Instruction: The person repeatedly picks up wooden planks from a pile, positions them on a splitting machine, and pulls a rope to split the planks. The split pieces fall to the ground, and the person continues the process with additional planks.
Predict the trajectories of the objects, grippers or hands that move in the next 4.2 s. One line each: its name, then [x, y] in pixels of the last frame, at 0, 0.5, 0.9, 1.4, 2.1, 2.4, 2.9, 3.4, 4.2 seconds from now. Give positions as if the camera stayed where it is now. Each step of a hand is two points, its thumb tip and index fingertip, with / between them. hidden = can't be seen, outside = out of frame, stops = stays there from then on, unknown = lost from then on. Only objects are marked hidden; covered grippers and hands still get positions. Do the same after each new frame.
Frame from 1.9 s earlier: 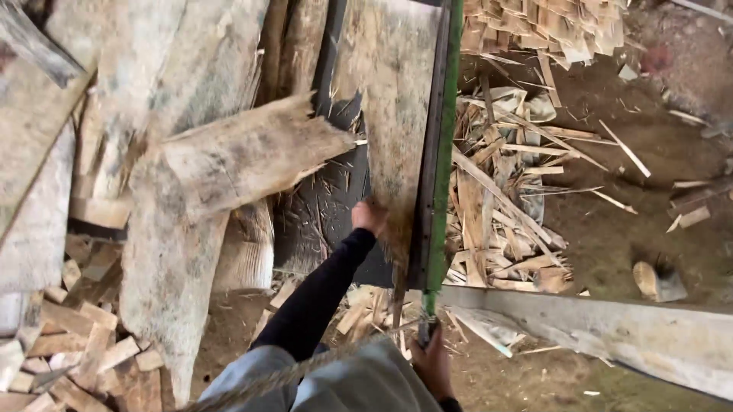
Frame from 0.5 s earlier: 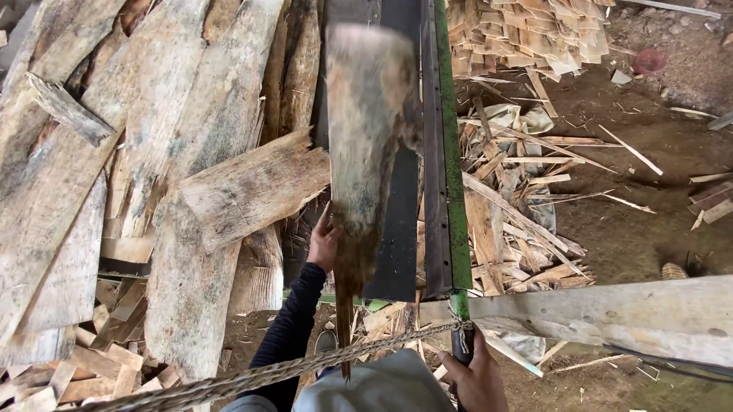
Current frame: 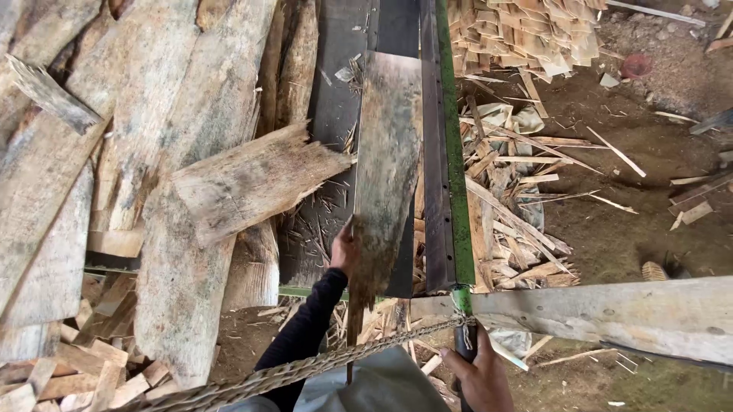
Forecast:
long narrow weathered plank: [385, 177] [400, 161] [401, 148] [399, 139] [396, 132] [399, 140] [389, 133] [216, 139] [230, 201]
green cutter blade lever with black handle: [447, 172] [443, 166] [436, 160] [436, 159] [430, 158] [429, 160] [434, 159] [438, 167] [431, 170]
left hand: [359, 234]/[351, 215] [392, 220]/[375, 196] [393, 200]/[378, 177] [387, 184]/[379, 174] [384, 184]/[377, 175] [388, 189]/[379, 173] [381, 178]/[379, 166] [328, 187]/[331, 184] [348, 207]/[349, 217]
right hand: [445, 347]/[466, 323] [441, 340]/[466, 314] [438, 337]/[466, 310] [436, 336]/[460, 307] [425, 335]/[447, 311] [417, 336]/[435, 313] [427, 333]/[451, 306] [433, 334]/[458, 309] [427, 327]/[443, 312]

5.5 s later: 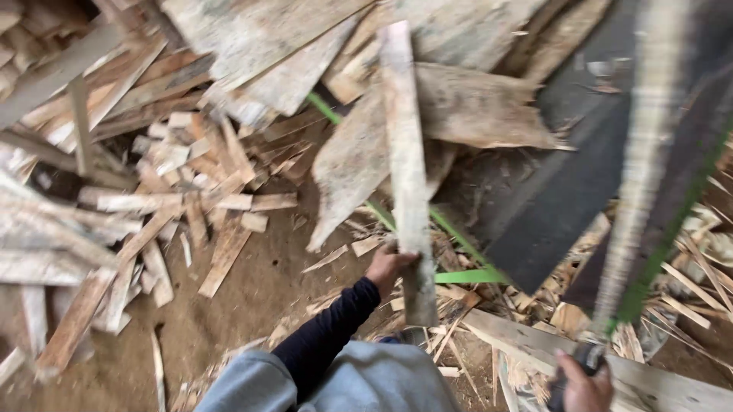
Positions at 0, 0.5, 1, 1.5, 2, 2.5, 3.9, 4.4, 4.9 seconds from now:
long narrow weathered plank: [407, 166] [349, 145] [331, 155] [244, 44] outside outside outside hidden hidden
short jagged-ended plank: [475, 108] [475, 108] [475, 108] [475, 108] [475, 108] [475, 108] [553, 178] [566, 207] [567, 210]
green cutter blade lever with black handle: [670, 200] [672, 218] [674, 236] [676, 255] [696, 244] [706, 212] [693, 215] [665, 219] [679, 220]
left hand: [414, 255]/[414, 243] [352, 229]/[348, 216] [330, 248]/[330, 234] [333, 100]/[337, 78] [498, 284]/[502, 271] [397, 196]/[384, 175] [469, 208]/[472, 193] [511, 226]/[511, 216] [513, 226]/[511, 216]

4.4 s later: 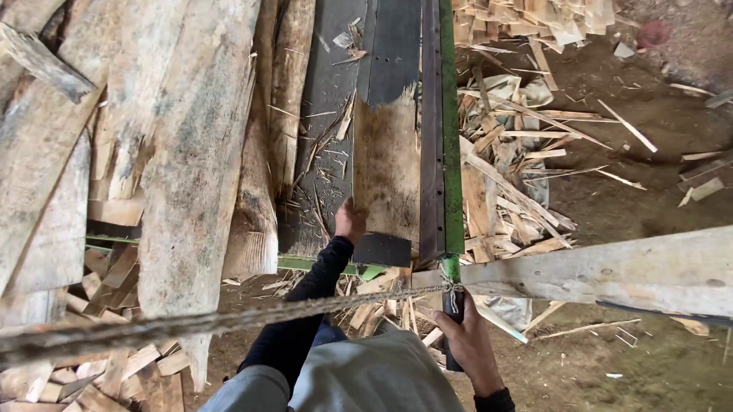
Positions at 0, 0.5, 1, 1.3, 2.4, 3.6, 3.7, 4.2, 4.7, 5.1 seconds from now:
short jagged-ended plank: [386, 166] [392, 165] [373, 155] [375, 151] [396, 153] [397, 149] [396, 146] [354, 185] stops
green cutter blade lever with black handle: [441, 137] [441, 131] [428, 140] [437, 138] [439, 132] [425, 139] [422, 135] [426, 134] [428, 134] [419, 153]
left hand: [364, 206]/[360, 197] [368, 204]/[362, 195] [350, 197]/[340, 182] [399, 199]/[377, 168] [383, 191]/[372, 167] [384, 188]/[379, 163] [384, 192]/[380, 165] [325, 208]/[331, 196] [302, 175]/[319, 175] [310, 175]/[315, 173]
right hand: [439, 310]/[453, 290] [450, 310]/[461, 295] [425, 311]/[439, 301] [431, 304]/[449, 292] [431, 301]/[445, 292] [425, 307]/[440, 294] [416, 305]/[432, 290] [426, 305]/[451, 285] [439, 303]/[463, 279] [411, 312]/[431, 298]

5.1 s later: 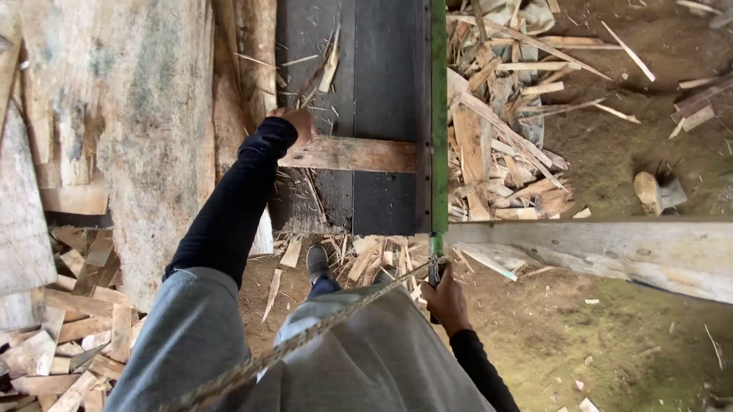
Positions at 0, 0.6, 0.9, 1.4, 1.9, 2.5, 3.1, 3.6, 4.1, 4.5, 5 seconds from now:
short jagged-ended plank: [349, 153] [334, 171] [260, 193] outside hidden hidden hidden hidden hidden hidden hidden
large forked wooden plank: [155, 86] [155, 86] [155, 86] [155, 86] [155, 86] [167, 71] [189, 124] [211, 120] [336, 87] [351, 88] [348, 60]
green cutter blade lever with black handle: [432, 114] [441, 97] [437, 89] [443, 96] [448, 86] [447, 75] [433, 89] [433, 89] [433, 89] [433, 89] [423, 67]
left hand: [300, 143]/[306, 139] [318, 215]/[318, 194] [275, 259]/[267, 239] [219, 265]/[159, 253] [204, 289]/[189, 263] [291, 248]/[286, 228] [330, 278]/[334, 275] [269, 227]/[269, 219] [315, 217]/[330, 203] [358, 233]/[353, 225] [365, 218]/[360, 201]
right hand: [425, 284]/[445, 267] [451, 288]/[469, 275] [451, 283]/[468, 269] [446, 291]/[459, 276] [449, 288]/[466, 267] [452, 278]/[472, 254] [362, 272]/[359, 255] [298, 233]/[301, 213] [378, 225]/[393, 222] [481, 269]/[452, 267] [451, 290]/[461, 273]

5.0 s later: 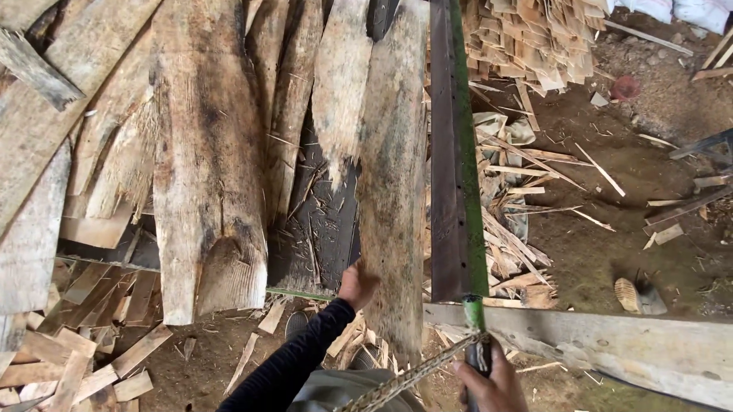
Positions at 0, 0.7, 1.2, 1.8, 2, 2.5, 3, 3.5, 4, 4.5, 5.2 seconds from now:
large forked wooden plank: [384, 143] [385, 141] [388, 133] [373, 142] [374, 142] [368, 121] [359, 143] [348, 161] [350, 164] [347, 154] [343, 160]
green cutter blade lever with black handle: [456, 160] [446, 173] [437, 171] [467, 176] [461, 182] [470, 185] [469, 183] [462, 181] [462, 175] [459, 172] [445, 179]
left hand: [374, 283]/[370, 266] [381, 262]/[374, 249] [378, 259]/[378, 241] [367, 257]/[338, 223] [398, 243]/[375, 209] [363, 194]/[360, 175] [310, 230]/[309, 218] [310, 253]/[304, 222] [305, 262]/[298, 226] [305, 256]/[293, 224] [308, 252]/[294, 220]
right hand: [458, 367]/[467, 351] [435, 359]/[458, 341] [410, 355]/[426, 342] [449, 357]/[461, 352] [441, 353]/[462, 342] [440, 356]/[458, 345] [445, 356]/[461, 346] [446, 361]/[457, 355] [455, 363]/[468, 340] [459, 367]/[471, 343] [430, 363]/[442, 348]

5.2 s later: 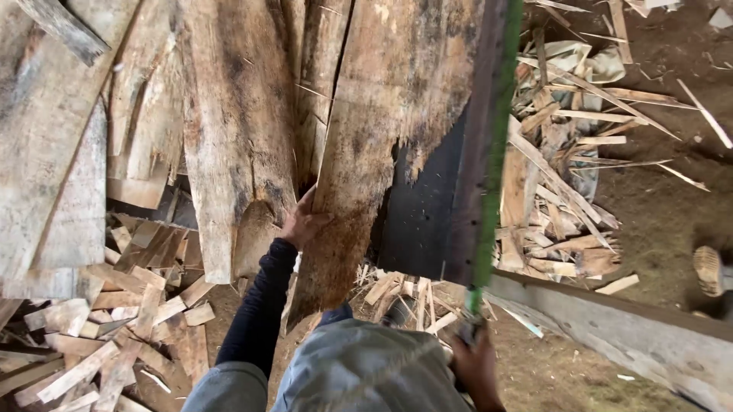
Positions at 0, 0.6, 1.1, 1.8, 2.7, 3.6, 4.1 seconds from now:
large forked wooden plank: [372, 114] [375, 105] [375, 113] [374, 117] [382, 119] [411, 117] [426, 110]
green cutter blade lever with black handle: [487, 143] [500, 130] [500, 132] [495, 133] [494, 134] [491, 126] [486, 127]
left hand: [333, 214]/[320, 180] [334, 196]/[332, 178] [333, 205]/[335, 190] [335, 211]/[336, 194] [350, 218]/[341, 192] [383, 227]/[372, 190] [402, 203]/[387, 171]
right hand: [453, 334]/[468, 319] [472, 338]/[487, 336] [470, 332]/[484, 334] [467, 328]/[481, 332] [467, 328]/[482, 329] [477, 343]/[491, 325] [467, 332]/[483, 314]

